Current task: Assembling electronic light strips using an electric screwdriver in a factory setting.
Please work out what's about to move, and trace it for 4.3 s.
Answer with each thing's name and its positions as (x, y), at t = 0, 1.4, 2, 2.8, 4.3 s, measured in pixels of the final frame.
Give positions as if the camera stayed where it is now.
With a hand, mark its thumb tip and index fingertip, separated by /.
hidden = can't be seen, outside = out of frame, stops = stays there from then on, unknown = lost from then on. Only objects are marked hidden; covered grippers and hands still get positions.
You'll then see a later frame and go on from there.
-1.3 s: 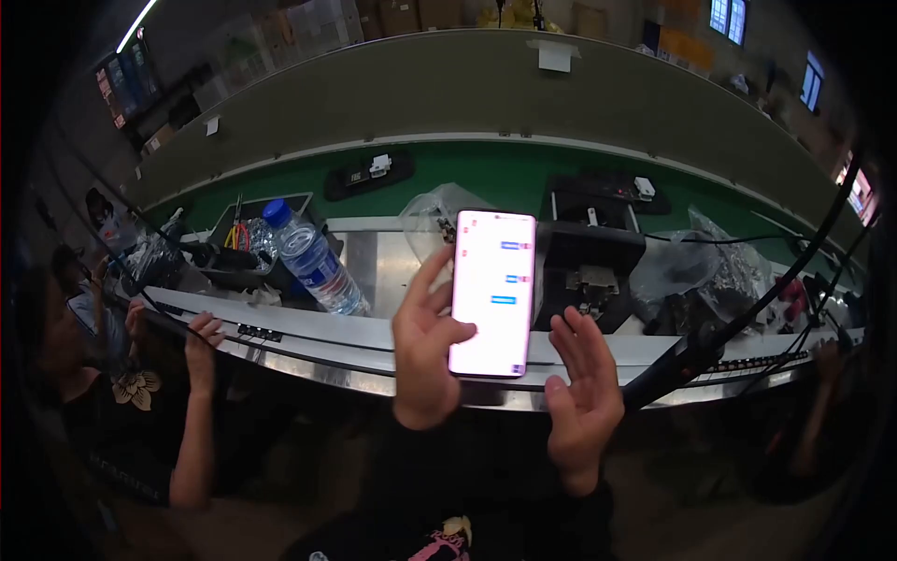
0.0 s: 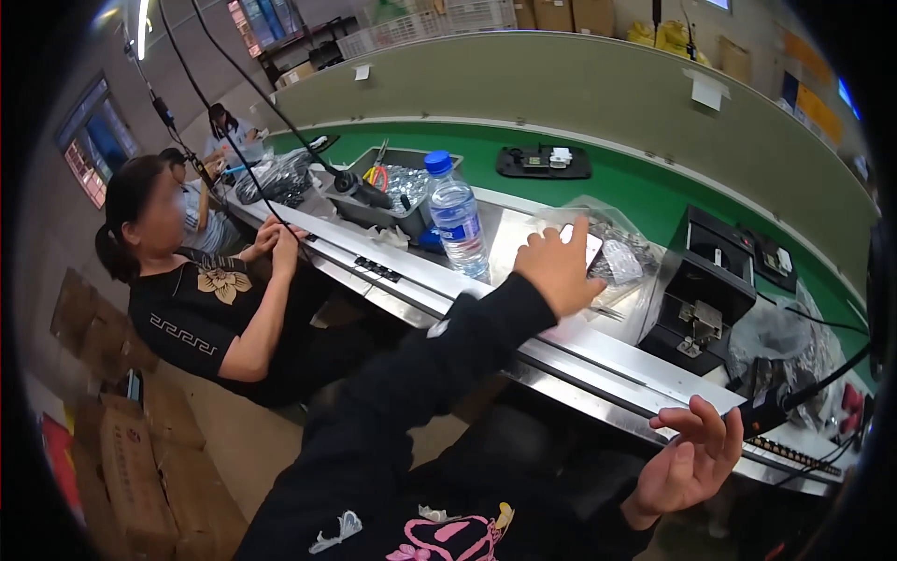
black smartphone: (582, 250) (559, 268) (559, 268) (559, 268) (552, 237)
black electric screwdriver: (757, 415) (757, 415) (757, 415) (757, 415) (756, 470)
left hand: (587, 278)/(575, 215) (494, 436)/(494, 431) (409, 317)/(412, 312) (413, 297)/(409, 293) (551, 278)/(538, 215)
right hand: (684, 455)/(738, 400) (632, 424)/(641, 390) (633, 418)/(636, 391) (682, 455)/(687, 432) (728, 457)/(765, 444)

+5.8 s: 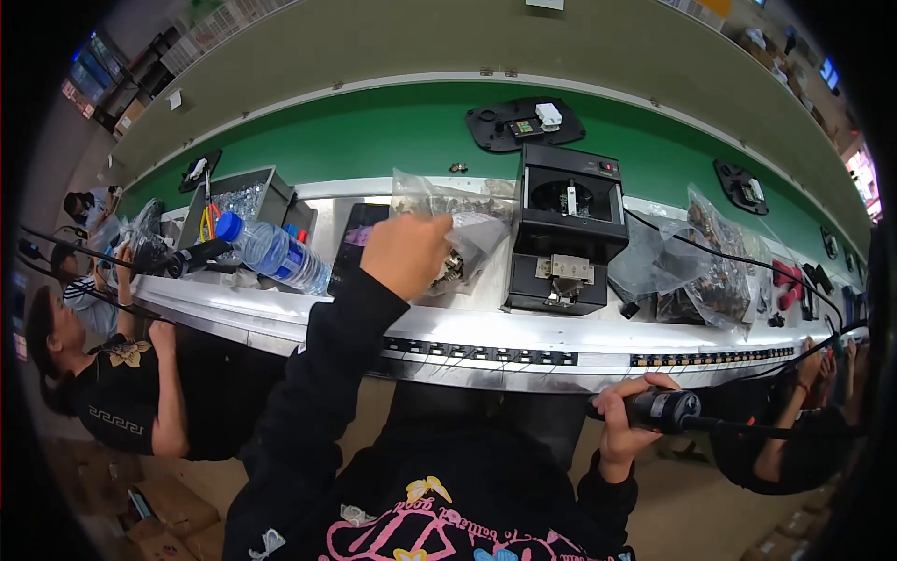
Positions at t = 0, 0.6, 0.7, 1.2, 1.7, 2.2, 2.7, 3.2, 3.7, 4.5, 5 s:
black electric screwdriver: (652, 408) (650, 418) (652, 424) (688, 433) (707, 434) (704, 427) (702, 395) (678, 286) (672, 268) (673, 359) (641, 374)
clear plastic bag of metal parts with white label: (455, 229) (452, 232) (450, 235) (442, 243) stops
left hand: (441, 247)/(440, 231) (440, 277)/(435, 277) (438, 275)/(436, 272) (448, 320)/(464, 300) (556, 365)/(565, 355) (553, 371)/(567, 361) (552, 369)/(562, 361) (556, 374)/(560, 366) (542, 369)/(552, 360) stops
right hand: (610, 396)/(651, 374) (608, 402)/(651, 380) (609, 407)/(654, 386) (648, 419)/(696, 398) (677, 424)/(720, 396) (677, 419)/(722, 393) (685, 401)/(720, 355) (617, 264)/(652, 220) (598, 266)/(625, 223) (636, 336)/(671, 299) (588, 357)/(631, 335)

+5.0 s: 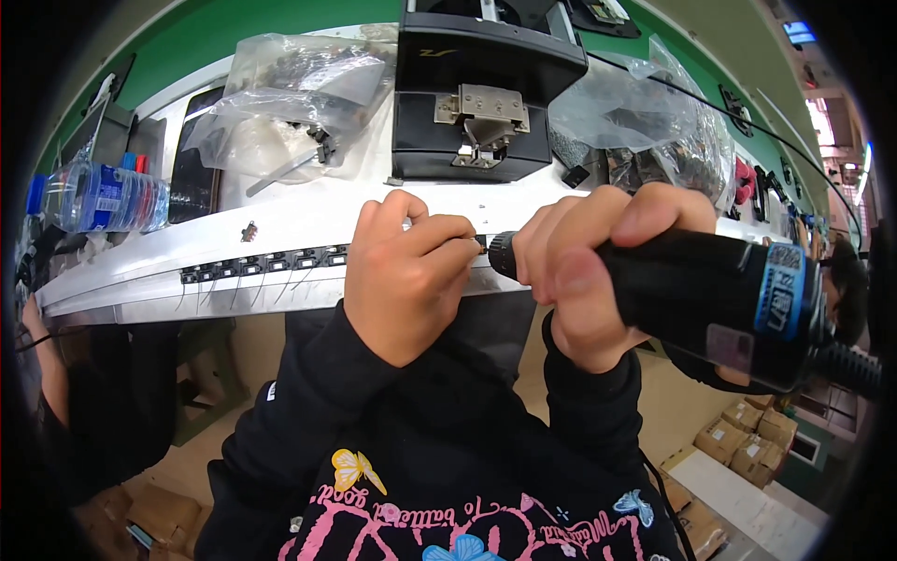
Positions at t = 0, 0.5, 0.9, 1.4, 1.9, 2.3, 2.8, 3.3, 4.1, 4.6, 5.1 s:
black electric screwdriver: (673, 288) (743, 167) (675, 47) (681, 232) (658, 243) (650, 250) (635, 247) (630, 232) (752, 291) (742, 287) (744, 290)
small black electronic module: (476, 244) (476, 248) (479, 245) (456, 245) (456, 245) (463, 248) (464, 246) (476, 248) (538, 245) stops
left hand: (459, 257)/(470, 250) (458, 267)/(470, 255) (461, 265)/(468, 255) (442, 276)/(444, 262) (443, 275)/(447, 263) (440, 276)/(450, 265) (438, 274)/(448, 262) (467, 256)/(457, 252) (419, 258)/(421, 249) (317, 166)/(317, 155) (320, 172)/(319, 167)
right hand: (550, 248)/(629, 207) (688, 104)/(737, 35) (586, 14)/outside (550, 205)/(610, 118) (524, 219)/(587, 136) (513, 224)/(582, 149) (498, 220)/(559, 155) (486, 246)/(537, 168) (722, 263)/(768, 217) (707, 263)/(751, 216) unknown

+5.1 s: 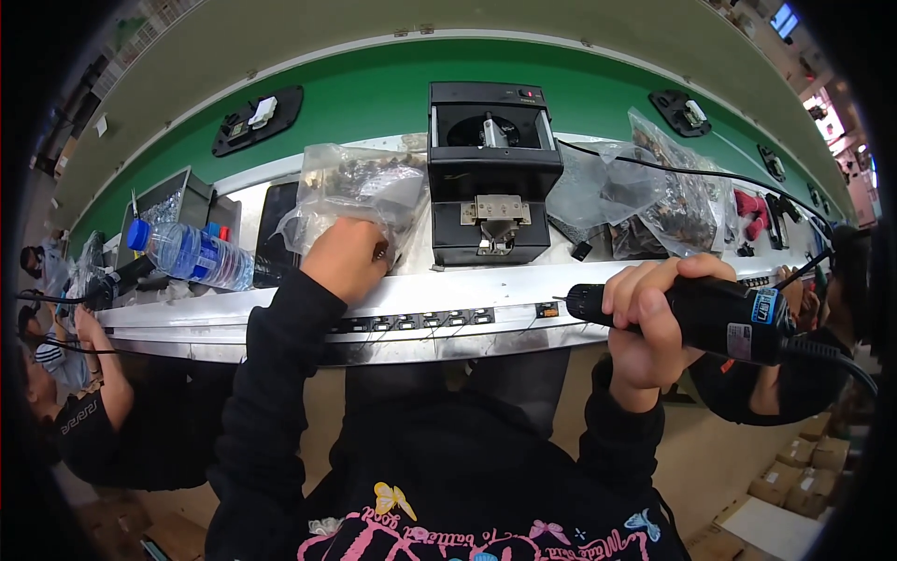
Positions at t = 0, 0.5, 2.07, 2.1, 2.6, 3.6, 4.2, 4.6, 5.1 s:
black electric screwdriver: (691, 314) (693, 315) (681, 299) (680, 295) (602, 191) (602, 280) (567, 307) (610, 226) (594, 156)
small black electronic module: (482, 316) (482, 316) (491, 313) (491, 312) (478, 312) (477, 315) (466, 316) stops
left hand: (380, 257)/(378, 253) (354, 248)/(348, 242) (475, 328)/(485, 318) (475, 329)/(485, 318) (463, 336)/(476, 321) (456, 333)/(473, 318) (463, 331)/(468, 323) stops

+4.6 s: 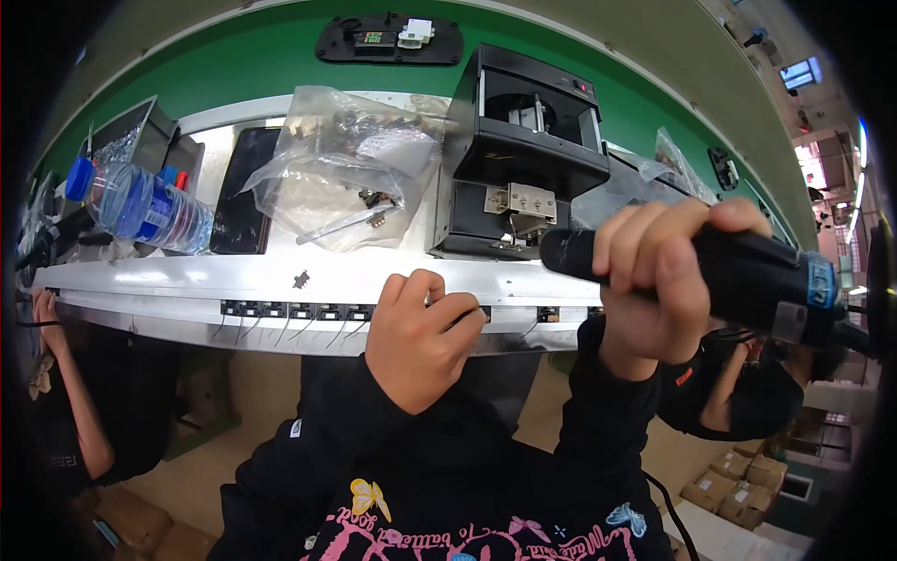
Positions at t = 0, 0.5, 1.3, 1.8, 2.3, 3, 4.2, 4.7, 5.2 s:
black electric screwdriver: (704, 273) (690, 192) (617, 320) (609, 328) (604, 332) (632, 314) (681, 175) (690, 238) (700, 289)
small black electronic module: (482, 314) (486, 315) (461, 317) (463, 316) (460, 318) (486, 318) (531, 318) stops
left hand: (458, 332)/(478, 318) (461, 326)/(475, 315) (438, 332)/(451, 316) (439, 331)/(454, 316) (441, 329)/(451, 317) (478, 324)/(481, 312) (341, 265)/(345, 245) (298, 278)/(294, 274) (334, 263)/(334, 256)
right hand: (672, 247)/(732, 192) (605, 170)/(635, 111) (513, 307)/(564, 255) (509, 305)/(559, 266) (485, 344)/(526, 294) (561, 313)/(602, 253) (605, 216)/(604, 135) (612, 218)/(644, 160) (639, 263)/(670, 202)

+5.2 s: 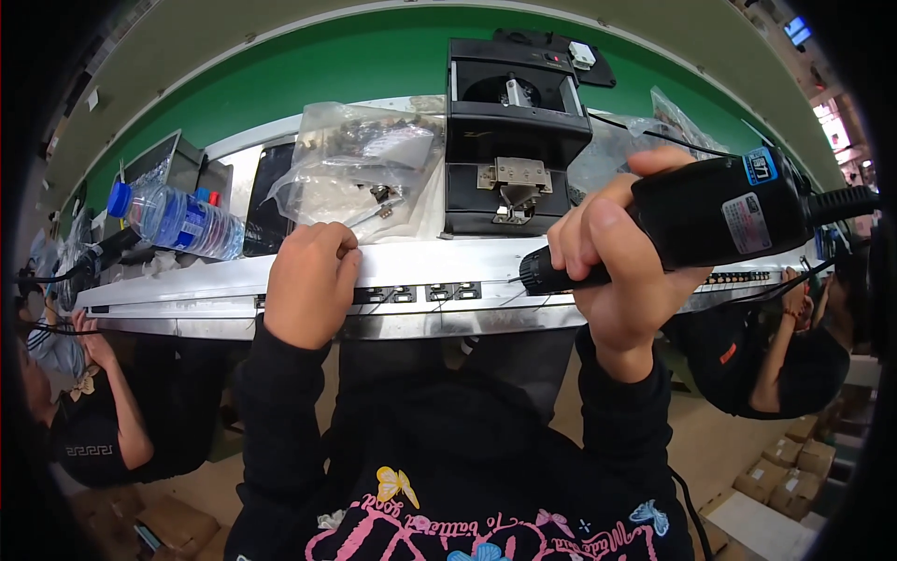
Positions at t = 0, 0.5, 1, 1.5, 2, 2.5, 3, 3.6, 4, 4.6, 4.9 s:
black electric screwdriver: (683, 222) (686, 243) (671, 252) (646, 249) (630, 256) (589, 279) (626, 127) (656, 208) (685, 233) (677, 265) (648, 280)
left hand: (351, 254)/(350, 247) (445, 298)/(449, 283) (459, 307)/(473, 290) (458, 304)/(467, 291) (458, 309)/(467, 293) (458, 303)/(465, 294) (465, 303)/(469, 294) (370, 228)/(371, 219) (381, 216)/(377, 207) (436, 326)/(462, 308) (443, 325)/(460, 304)
right hand: (605, 201)/(631, 137) (627, 222)/(653, 164) (599, 239)/(634, 174) (548, 240)/(591, 178) (527, 248)/(575, 204) (491, 292)/(512, 246) (563, 169)/(570, 94) (568, 187)/(602, 131) (605, 209)/(636, 147) (579, 251)/(626, 194) (542, 272)/(590, 214)

